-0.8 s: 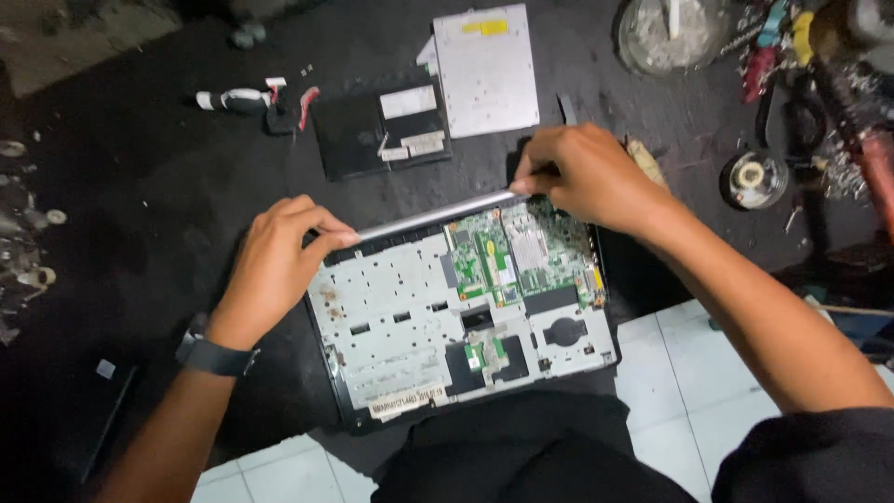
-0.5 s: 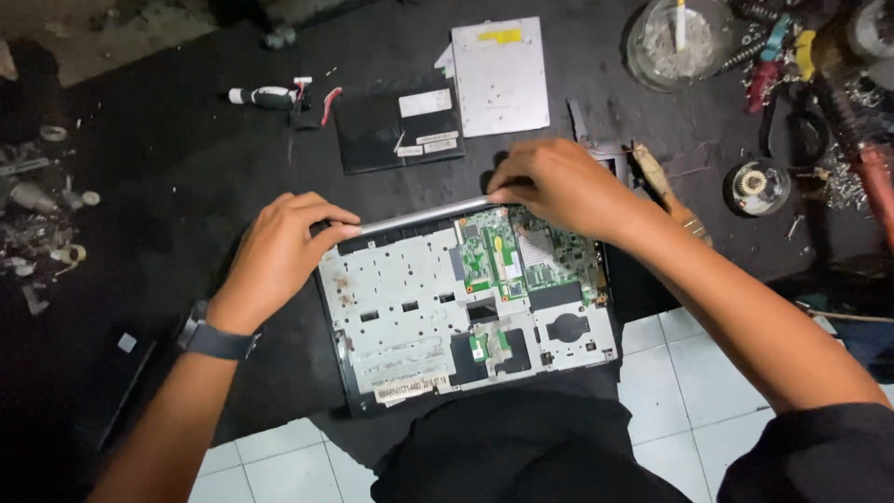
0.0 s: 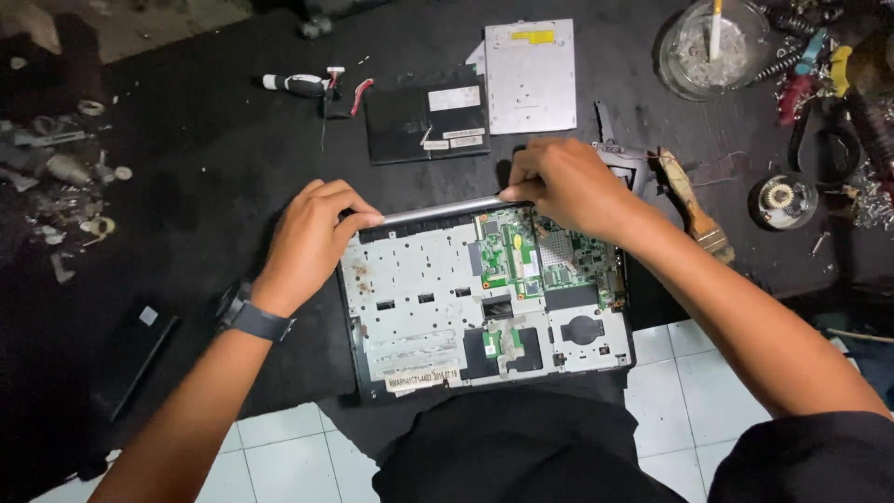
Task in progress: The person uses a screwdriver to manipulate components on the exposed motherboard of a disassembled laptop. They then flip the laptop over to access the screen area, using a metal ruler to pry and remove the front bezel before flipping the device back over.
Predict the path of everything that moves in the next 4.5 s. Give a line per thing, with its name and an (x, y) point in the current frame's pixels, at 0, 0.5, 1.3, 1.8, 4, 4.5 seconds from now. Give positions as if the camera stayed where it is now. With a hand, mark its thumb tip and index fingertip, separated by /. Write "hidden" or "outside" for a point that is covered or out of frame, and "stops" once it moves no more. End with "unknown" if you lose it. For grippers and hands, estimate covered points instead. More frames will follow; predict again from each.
disassembled laptop with exposed motherboard: (486, 296) (488, 293) (491, 298) (486, 294) (471, 288) (488, 272)
left hand: (376, 212)/(377, 216) (377, 218)/(377, 215) (376, 219)/(383, 211) (355, 171)/(362, 164) outside (435, 339)/(440, 311)
right hand: (513, 194)/(516, 197) (556, 185)/(553, 173) (508, 201)/(512, 188) (652, 387)/(643, 383) (591, 360)/(605, 385) (706, 352)/(698, 346)

